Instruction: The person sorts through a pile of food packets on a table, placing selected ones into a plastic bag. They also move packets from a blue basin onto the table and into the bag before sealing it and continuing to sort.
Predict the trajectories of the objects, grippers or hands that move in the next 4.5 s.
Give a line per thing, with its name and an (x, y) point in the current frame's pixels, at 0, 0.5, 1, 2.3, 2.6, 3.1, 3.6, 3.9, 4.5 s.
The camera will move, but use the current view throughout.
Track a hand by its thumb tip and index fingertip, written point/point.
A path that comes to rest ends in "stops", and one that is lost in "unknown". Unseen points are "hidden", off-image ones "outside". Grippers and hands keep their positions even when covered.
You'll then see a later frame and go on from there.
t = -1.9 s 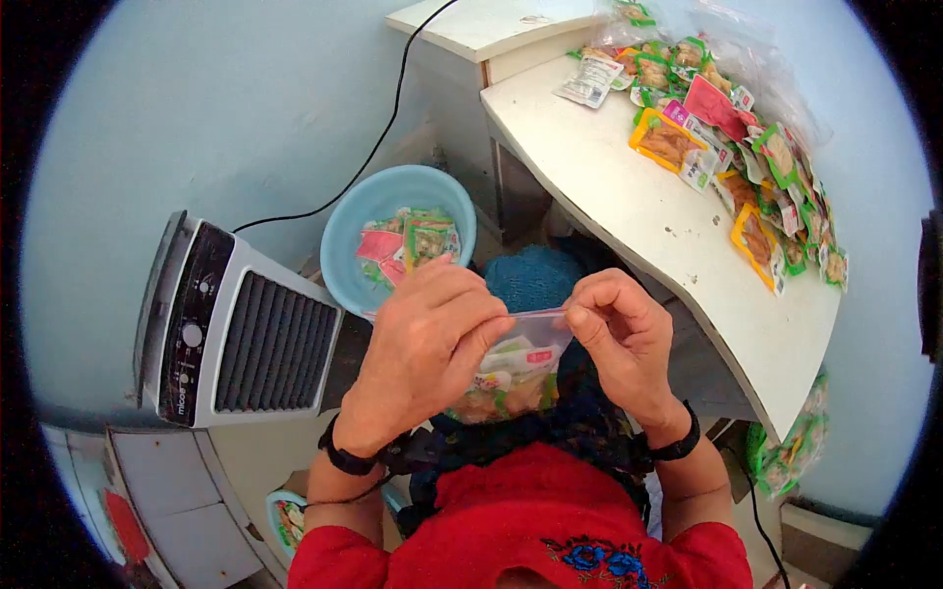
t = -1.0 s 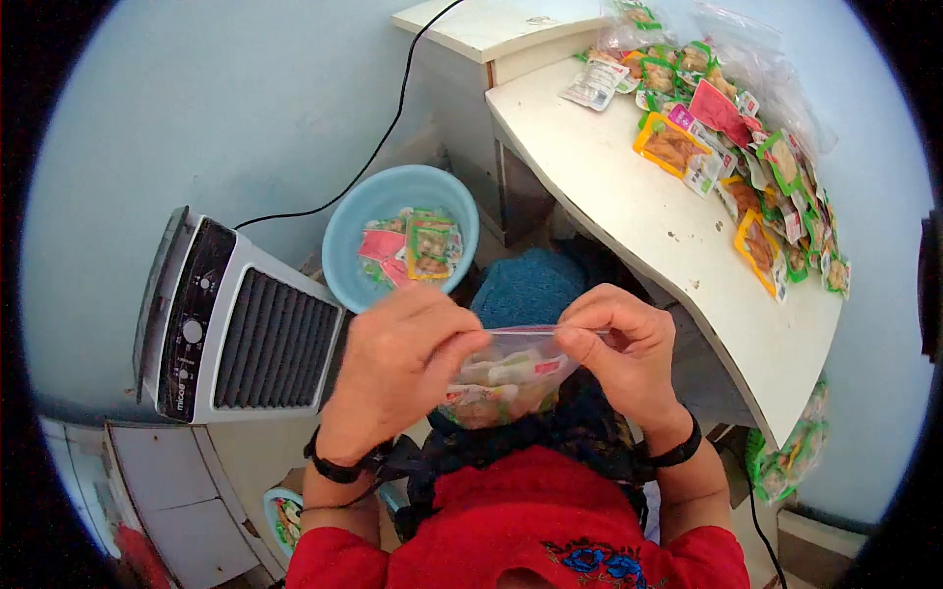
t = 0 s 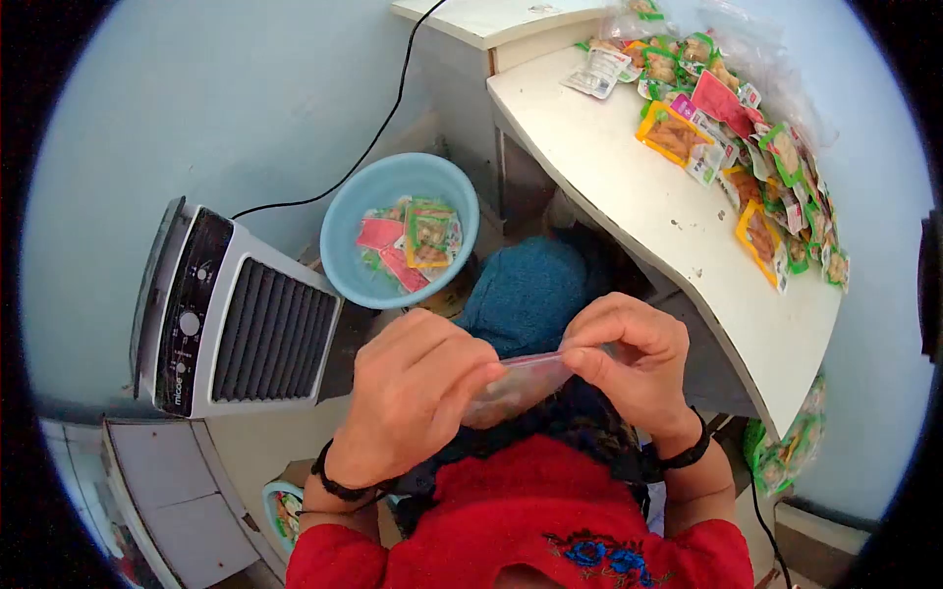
clear zip bag filled with snack packets: (510, 389) (512, 392) (485, 376) (496, 352) (464, 298) (377, 234) (386, 253) (380, 243) (381, 255)
left hand: (490, 372)/(481, 365) (482, 414)/(464, 405) (466, 326)/(459, 331) (396, 320)/(474, 336) (435, 335)/(451, 297) (374, 260)/(371, 237) (391, 244)/(393, 241) (387, 247)/(389, 228) (384, 230)/(384, 230)
right hand: (564, 357)/(569, 352) (519, 428)/(496, 366) (515, 417)/(499, 406) (526, 335)/(518, 321) (499, 288)/(491, 279) (482, 299)/(482, 277) (479, 293)/(473, 278) (480, 293)/(474, 278) (499, 301)/(492, 285)

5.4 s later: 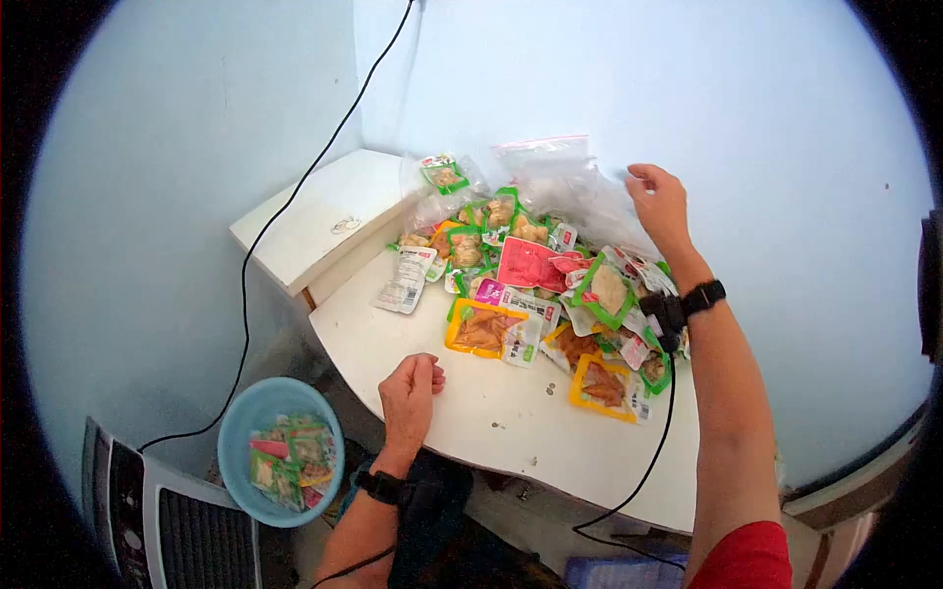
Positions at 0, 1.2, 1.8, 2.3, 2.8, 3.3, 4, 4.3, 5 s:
clear zip bag with red seal line: hidden (543, 118) (517, 366) (528, 356) (494, 384) (496, 388) (488, 393) (486, 390) (492, 386)
left hand: (424, 358)/(437, 363) (419, 358)/(435, 366) (427, 363)/(432, 349) (463, 380)/(478, 378) (413, 408)/(409, 414) (422, 378)/(400, 388) (399, 356)/(403, 379) (408, 356)/(401, 364) (543, 426)/(525, 410)
right hand: (630, 180)/(631, 169) (582, 148)/(578, 160) (560, 393)/(541, 388) (581, 393)/(557, 381) (558, 391)/(556, 397) (553, 395)/(554, 401) (546, 399)/(546, 405) (542, 400)/(545, 407) (541, 403)/(542, 412)

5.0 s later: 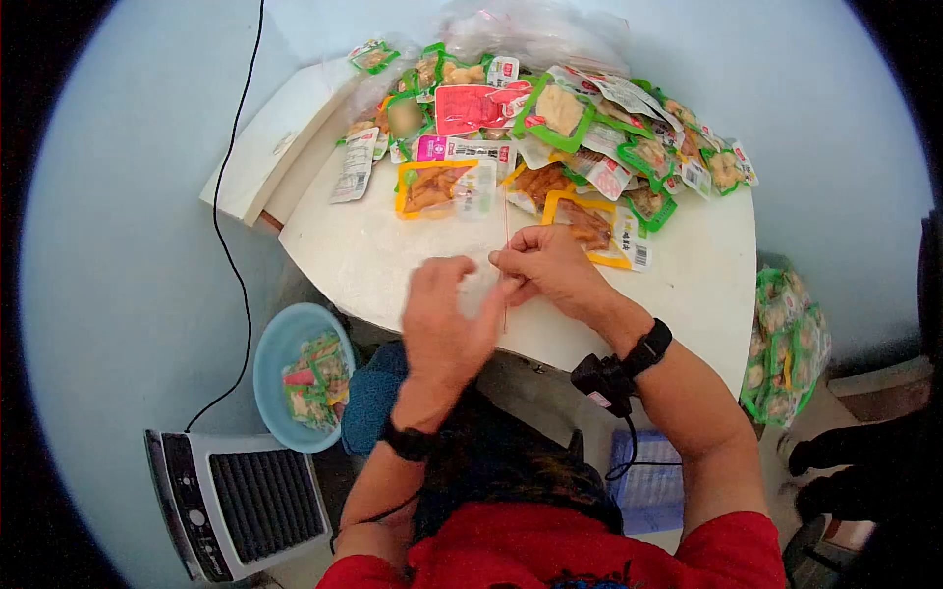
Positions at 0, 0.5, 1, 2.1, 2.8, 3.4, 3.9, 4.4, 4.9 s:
yellow-edged chicken wing packet: (597, 230) (597, 230) (597, 230) (597, 230) (597, 230) (577, 244) (556, 285) stops
green and white packet of pale snacks: (728, 168) (728, 168) (728, 168) (728, 168) (728, 168) (728, 168) (728, 168) (729, 170) (757, 211)
left hand: (494, 284)/(466, 268) (507, 284)/(493, 284) (485, 279)/(480, 285) (465, 292)/(456, 272) (457, 298)/(458, 240) (460, 297)/(452, 244) (460, 292)/(453, 244) (461, 301)/(457, 242) (462, 302)/(454, 245)
right hand: (493, 257)/(501, 268) (490, 257)/(503, 270) (486, 257)/(508, 272) (491, 284)/(448, 238) (504, 267)/(480, 237) (618, 277)/(618, 260) (743, 174)/(746, 151) (737, 171)/(749, 163) (777, 203)/(776, 201)

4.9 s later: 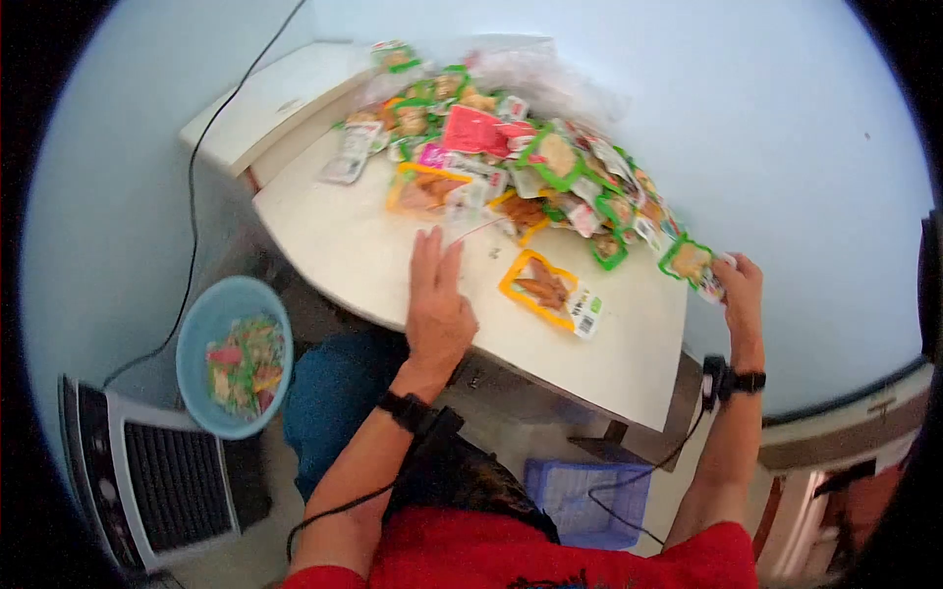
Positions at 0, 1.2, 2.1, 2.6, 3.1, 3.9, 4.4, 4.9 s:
clear zip bag with red seal line: (417, 244) (412, 258) (423, 252) (433, 246) (435, 244) (434, 253) stops
green and white packet of pale snacks: (695, 267) (414, 263) (403, 256) stops
green packet of brownish snacks: (617, 211) (617, 211) (617, 211) (617, 211) (619, 212) (573, 341) (584, 343) (594, 341)
left hand: (444, 297)/(454, 242) (482, 326)/(491, 268) (467, 327)/(487, 266) (470, 311)/(489, 267) (468, 314)/(487, 265) (464, 319)/(487, 263) (470, 325)/(495, 266) (472, 326)/(498, 266)
right hand: (713, 262)/(712, 261) (463, 273)/(451, 265) (509, 286)/(499, 279) (672, 217)/(665, 213) (619, 226)/(632, 200) (572, 345)/(590, 313) (595, 350)/(612, 326) (605, 350)/(615, 337)

